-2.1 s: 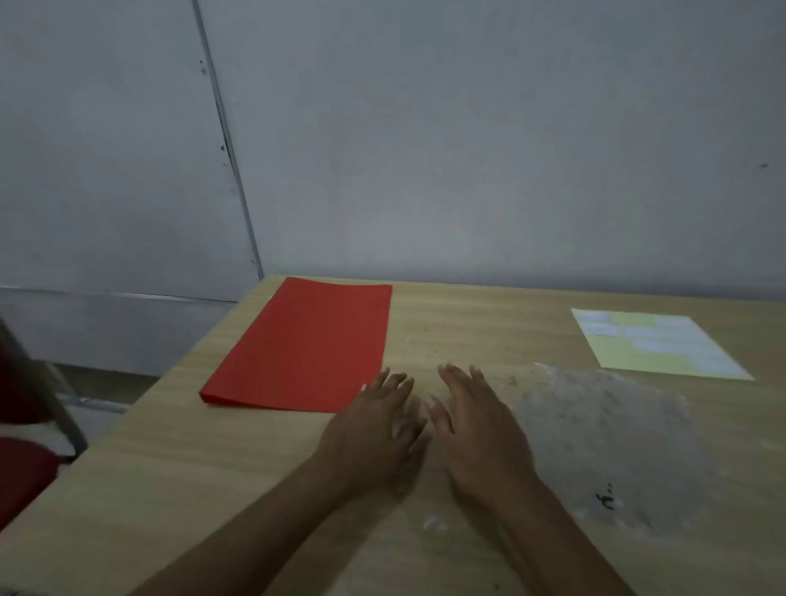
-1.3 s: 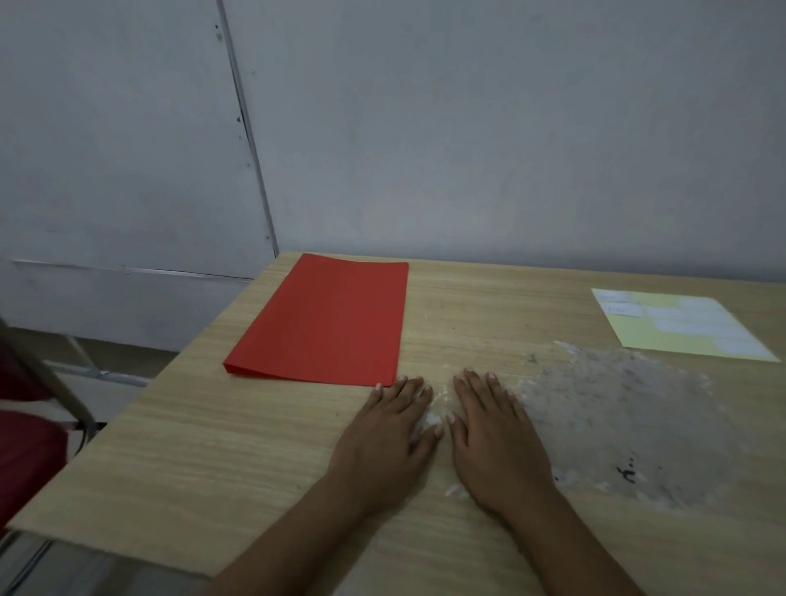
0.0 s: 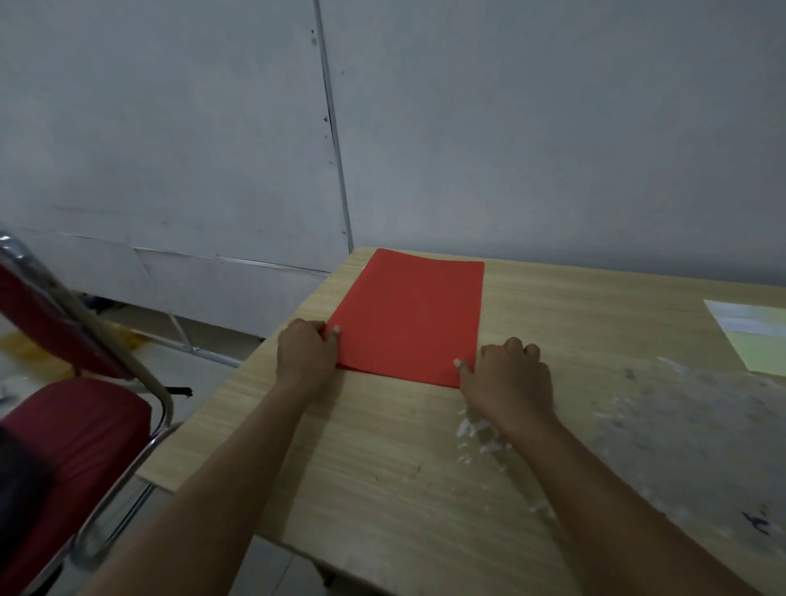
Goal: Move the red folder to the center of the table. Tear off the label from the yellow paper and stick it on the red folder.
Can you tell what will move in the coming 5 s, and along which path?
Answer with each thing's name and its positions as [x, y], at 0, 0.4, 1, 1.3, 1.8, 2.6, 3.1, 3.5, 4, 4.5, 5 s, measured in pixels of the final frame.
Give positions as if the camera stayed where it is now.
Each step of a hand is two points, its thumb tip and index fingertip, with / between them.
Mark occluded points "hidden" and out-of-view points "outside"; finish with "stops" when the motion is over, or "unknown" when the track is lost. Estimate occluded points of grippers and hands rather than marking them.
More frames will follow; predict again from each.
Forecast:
red folder: [411, 315] [411, 315] [454, 347] [524, 402] [568, 434] [558, 421] stops
left hand: [336, 325]/[321, 325] [335, 330]/[323, 329] [371, 365]/[363, 367] [428, 419]/[423, 423] [470, 461]/[462, 446] [579, 495]/[539, 415] [580, 493]/[537, 415] [577, 493]/[535, 417] [639, 466]/[604, 400] [774, 397]/[738, 349] outside/[767, 358]
right hand: [460, 357]/[487, 363] [458, 353]/[483, 360] [523, 400]/[543, 391] [617, 485]/[645, 483] [688, 547]/[730, 553] [627, 513]/[642, 441] [630, 512]/[641, 441] [633, 513]/[639, 444] [693, 500]/[680, 463] outside outside

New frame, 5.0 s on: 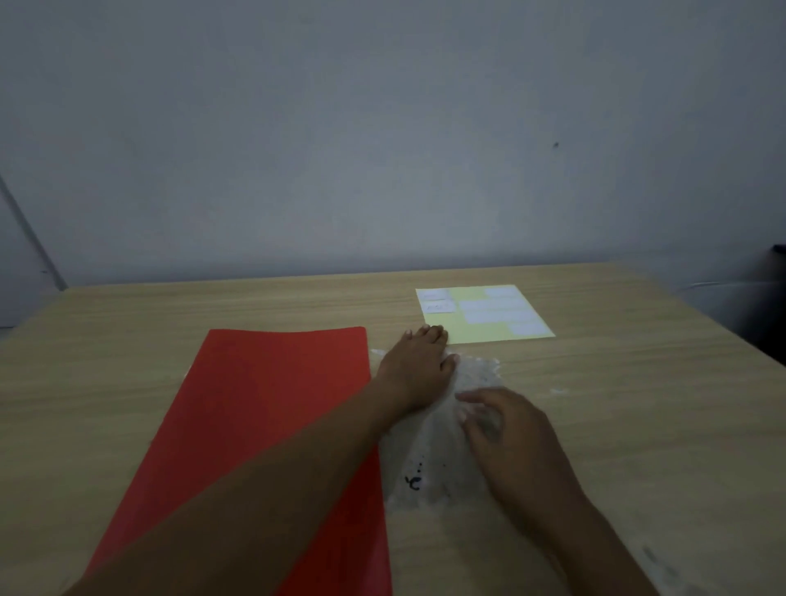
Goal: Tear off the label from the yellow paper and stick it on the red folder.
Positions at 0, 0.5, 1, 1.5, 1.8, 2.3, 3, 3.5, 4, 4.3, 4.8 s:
yellow label sheet: [480, 313] [476, 322] [476, 361] [480, 397] stops
white handwritten label: [438, 306] [438, 306] [438, 306] [438, 306] [438, 306] [438, 306] [427, 388] [437, 369] [357, 353] [281, 349] [249, 350]
left hand: [452, 355]/[442, 330] [444, 363]/[438, 337] [432, 424]/[434, 383] [431, 481]/[439, 424] [434, 480]/[441, 425] [440, 426]/[406, 359] [444, 435]/[411, 372] [433, 421]/[398, 363] [296, 334]/[293, 359] [233, 345]/[230, 350] [207, 349]/[195, 344]
right hand: [467, 409]/[462, 388] [500, 356]/[509, 330] [508, 412]/[511, 375] [515, 461]/[519, 414] [513, 460]/[519, 415] [435, 382]/[444, 358] [449, 377]/[447, 380] [458, 365]/[451, 368] [354, 342]/[352, 348] [284, 335]/[281, 341] [250, 339]/[249, 346]

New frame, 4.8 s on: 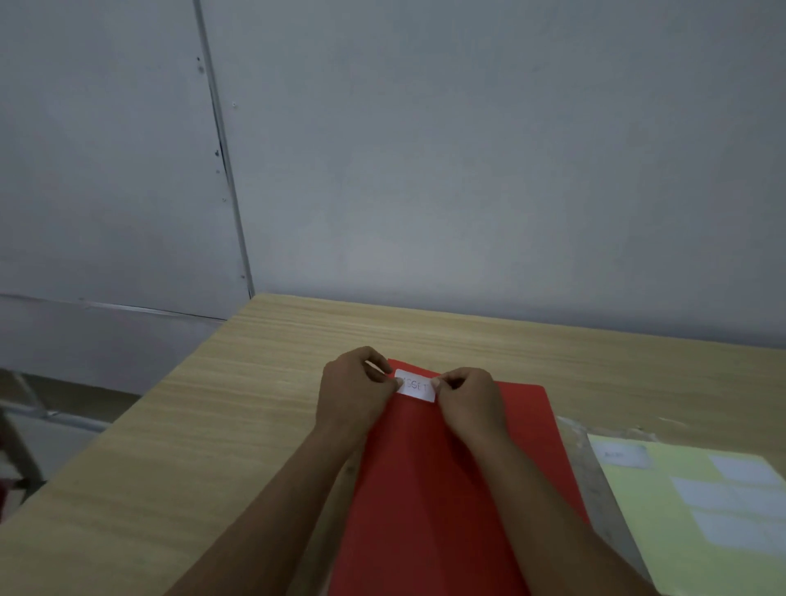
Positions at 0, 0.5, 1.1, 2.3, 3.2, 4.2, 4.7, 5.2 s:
white handwritten label: [415, 386] [412, 390] [410, 394] [408, 399] [406, 401] [408, 405] stops
left hand: [401, 384]/[392, 377] [399, 384]/[391, 383] [398, 384]/[390, 378] [397, 382]/[394, 378] [396, 393]/[391, 376] [410, 401]/[399, 385] [412, 408]/[387, 397] [416, 412]/[386, 411]
right hand: [435, 380]/[432, 386] [434, 378]/[432, 387] [431, 383]/[429, 389] [433, 388]/[431, 392] [425, 412]/[426, 388] [417, 413]/[418, 393] [414, 415]/[414, 404] [411, 415]/[416, 404]

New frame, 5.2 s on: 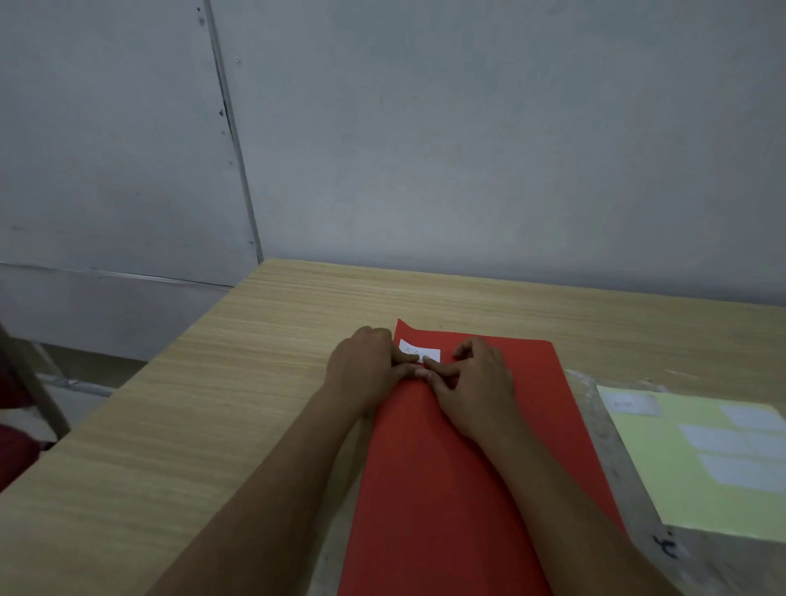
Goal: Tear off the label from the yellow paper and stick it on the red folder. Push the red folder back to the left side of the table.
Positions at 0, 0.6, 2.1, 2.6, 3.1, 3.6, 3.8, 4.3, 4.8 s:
red folder: [475, 449] [475, 449] [475, 449] [475, 449] [474, 455] [473, 453] [449, 429] [369, 364] [348, 349]
white handwritten label: [420, 351] [419, 353] [321, 286] stops
left hand: [428, 364]/[398, 365] [423, 361]/[415, 340] [424, 388]/[412, 349] [421, 380]/[410, 341] [398, 399]/[367, 415] [393, 408]/[372, 410] [370, 394]/[353, 390] [297, 340]/[282, 326] [278, 324]/[263, 317]
right hand: [423, 368]/[428, 358] [429, 367]/[427, 343] [428, 372]/[434, 359] [473, 381]/[477, 378] [530, 442]/[568, 432] [536, 439]/[551, 421] [507, 418]/[518, 405] [413, 355]/[426, 349] [389, 337]/[402, 332]

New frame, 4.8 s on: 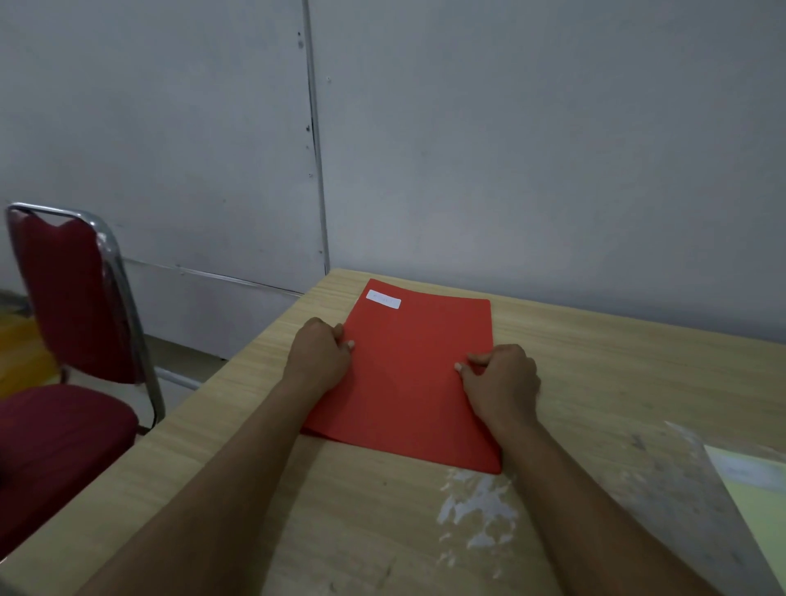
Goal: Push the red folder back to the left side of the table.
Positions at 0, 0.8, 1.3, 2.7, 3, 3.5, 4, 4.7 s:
yellow label sheet: [759, 498] [759, 498] [759, 498] outside outside [785, 397] outside outside
left hand: [349, 337]/[334, 329] [500, 442]/[483, 388] [559, 539]/[529, 457] outside/[773, 480] [773, 474]/[731, 421] [739, 414]/[717, 378] [742, 406]/[726, 369] [614, 483]/[596, 418]
right hand: [460, 362]/[473, 357] [515, 420]/[529, 379] [578, 517]/[592, 455] outside outside outside outside [636, 491]/[643, 435]

